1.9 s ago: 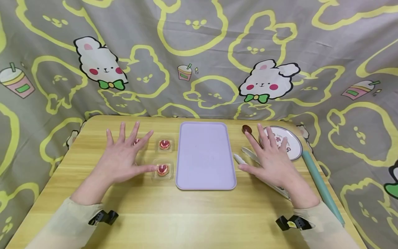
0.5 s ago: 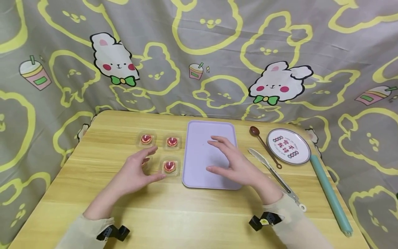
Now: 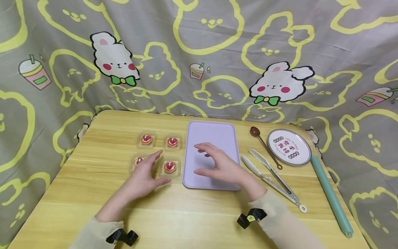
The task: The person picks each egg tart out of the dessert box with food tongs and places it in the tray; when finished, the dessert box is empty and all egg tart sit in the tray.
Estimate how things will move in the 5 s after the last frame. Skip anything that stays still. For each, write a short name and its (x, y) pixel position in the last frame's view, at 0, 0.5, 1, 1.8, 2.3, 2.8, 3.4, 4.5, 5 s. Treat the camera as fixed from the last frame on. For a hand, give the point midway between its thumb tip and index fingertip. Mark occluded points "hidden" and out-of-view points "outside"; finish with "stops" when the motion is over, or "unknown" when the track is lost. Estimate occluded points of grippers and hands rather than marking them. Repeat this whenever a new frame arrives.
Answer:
clear plastic dome lid: (170, 167) (170, 167) (170, 167) (169, 166) (170, 165) (170, 165) (172, 161) (197, 162) (193, 162)
left hand: (165, 165) (165, 165) (165, 165) (167, 167) (167, 169) (167, 169) (165, 166) (184, 163) (186, 161)
right hand: (194, 160) (180, 161) (173, 162) (168, 167) (169, 167) (168, 167) (172, 163) (190, 164) (194, 163)

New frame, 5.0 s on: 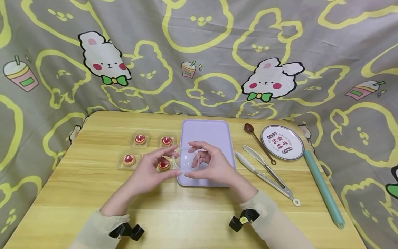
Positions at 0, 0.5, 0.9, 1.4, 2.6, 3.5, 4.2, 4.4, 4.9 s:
clear plastic dome lid: (186, 160) (185, 159) (184, 158) (184, 155) (185, 158) (162, 188) stops
left hand: (179, 160) (178, 158) (176, 158) (176, 155) (176, 160) (156, 193) (154, 194) (150, 190) (125, 166)
right hand: (187, 161) (188, 160) (188, 159) (193, 154) (191, 160) (169, 193) (169, 195) (172, 191) (169, 170)

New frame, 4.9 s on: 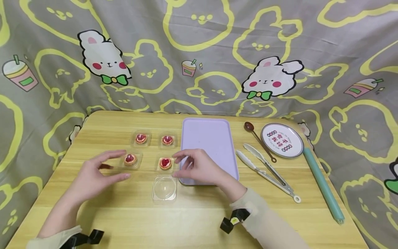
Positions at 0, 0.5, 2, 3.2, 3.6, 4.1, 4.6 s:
clear plastic dome lid: (130, 160) (130, 160) (129, 161) (130, 158) (148, 152) (166, 153) (170, 157)
left hand: (127, 165) (121, 158) (130, 161) (131, 162) (126, 162) (133, 157) (170, 158)
right hand: (172, 169) (149, 156) (129, 167) (129, 158) (149, 154) (166, 155) (176, 159)

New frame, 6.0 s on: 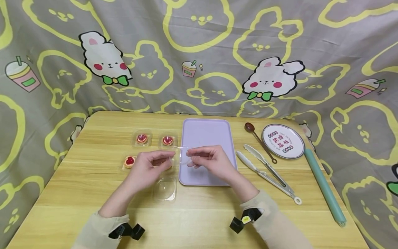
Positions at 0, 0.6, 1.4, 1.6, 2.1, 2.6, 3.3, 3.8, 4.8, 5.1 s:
clear plastic dome lid: (180, 156) (176, 160) (139, 179) (130, 184) (127, 188) (128, 189) (136, 187) stops
left hand: (173, 160) (171, 162) (133, 177) (124, 183) (118, 189) (120, 190) (115, 187) (123, 167) (161, 140) (162, 139)
right hand: (189, 157) (184, 161) (146, 178) (138, 183) (133, 191) (134, 192) (141, 184) (164, 160) (173, 138) (172, 139)

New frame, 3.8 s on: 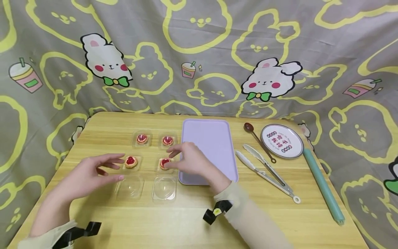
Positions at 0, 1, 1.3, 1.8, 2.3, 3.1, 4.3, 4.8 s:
left hand: (124, 166) (161, 140) (162, 139) (160, 139) (160, 142) (166, 140) (166, 145) (164, 141)
right hand: (164, 160) (173, 138) (172, 139) (172, 140) (172, 140) (173, 141) (174, 143) (173, 139)

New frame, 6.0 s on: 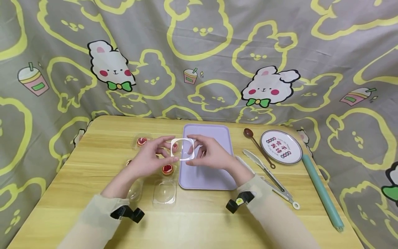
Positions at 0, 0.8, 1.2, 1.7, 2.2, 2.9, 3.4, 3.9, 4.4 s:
clear plastic dome lid: (182, 149) (182, 150) (182, 149) (183, 151) (184, 159) (175, 182) (168, 207) (165, 221) (163, 220)
left hand: (176, 149) (175, 153) (175, 153) (178, 156) (178, 163) (167, 188) (158, 215) (154, 229) (153, 228)
right hand: (186, 150) (190, 153) (190, 151) (190, 153) (191, 162) (183, 185) (176, 211) (173, 226) (171, 227)

